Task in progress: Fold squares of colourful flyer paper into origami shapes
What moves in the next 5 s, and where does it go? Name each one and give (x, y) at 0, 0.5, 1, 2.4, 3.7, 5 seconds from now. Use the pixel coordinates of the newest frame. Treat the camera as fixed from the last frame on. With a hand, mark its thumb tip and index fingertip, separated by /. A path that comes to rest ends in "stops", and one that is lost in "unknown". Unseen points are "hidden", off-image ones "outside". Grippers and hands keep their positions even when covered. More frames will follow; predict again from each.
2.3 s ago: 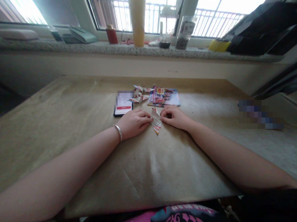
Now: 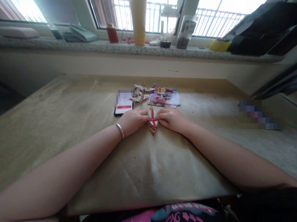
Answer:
left hand: (149, 120)/(152, 121) (148, 121)/(151, 122) (146, 122)/(150, 123) (149, 127)/(154, 126) (150, 125)/(154, 121) (151, 123)/(153, 122)
right hand: (158, 120)/(153, 121) (158, 122)/(154, 123) (160, 122)/(156, 123) (160, 126)/(155, 117) (163, 120)/(159, 120) (158, 123)/(159, 123)

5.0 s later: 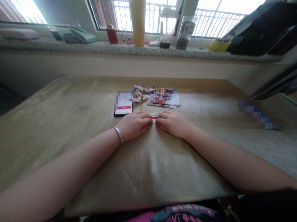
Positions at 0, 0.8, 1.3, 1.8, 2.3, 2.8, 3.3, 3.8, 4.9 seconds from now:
left hand: (150, 124)/(152, 123) (150, 124)/(153, 123) (149, 124)/(151, 123) (150, 126)/(154, 124) (148, 126)/(153, 124) (149, 126)/(153, 123) (149, 126)/(154, 123) (150, 126)/(153, 124) (130, 107)/(125, 93)

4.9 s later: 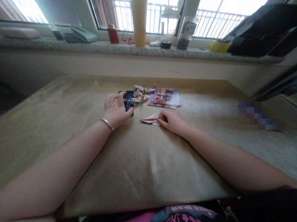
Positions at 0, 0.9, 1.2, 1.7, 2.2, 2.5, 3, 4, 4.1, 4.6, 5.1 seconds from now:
left hand: (131, 108)/(127, 93) (152, 126)/(157, 123) (151, 126)/(158, 123) (152, 126)/(156, 123) (151, 126)/(155, 125) (150, 126)/(155, 125) (149, 125)/(152, 125) (150, 128)/(153, 123) (151, 129)/(156, 123) (152, 129)/(155, 123) (152, 126)/(155, 119)
right hand: (158, 121)/(161, 121) (159, 120)/(161, 121) (160, 120)/(161, 121) (161, 122)/(158, 123) (165, 122)/(160, 124) (166, 123)/(160, 124) (167, 123)/(162, 125) (168, 122)/(164, 125) (168, 122)/(164, 124) (167, 119)/(160, 120) (159, 126)/(158, 123)

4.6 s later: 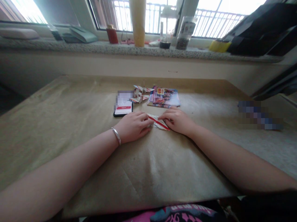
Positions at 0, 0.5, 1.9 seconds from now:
left hand: (150, 129)/(154, 123) (150, 127)/(154, 119) (149, 123)/(147, 123)
right hand: (165, 119)/(158, 121) (158, 126)/(157, 124) (155, 125)/(154, 122)

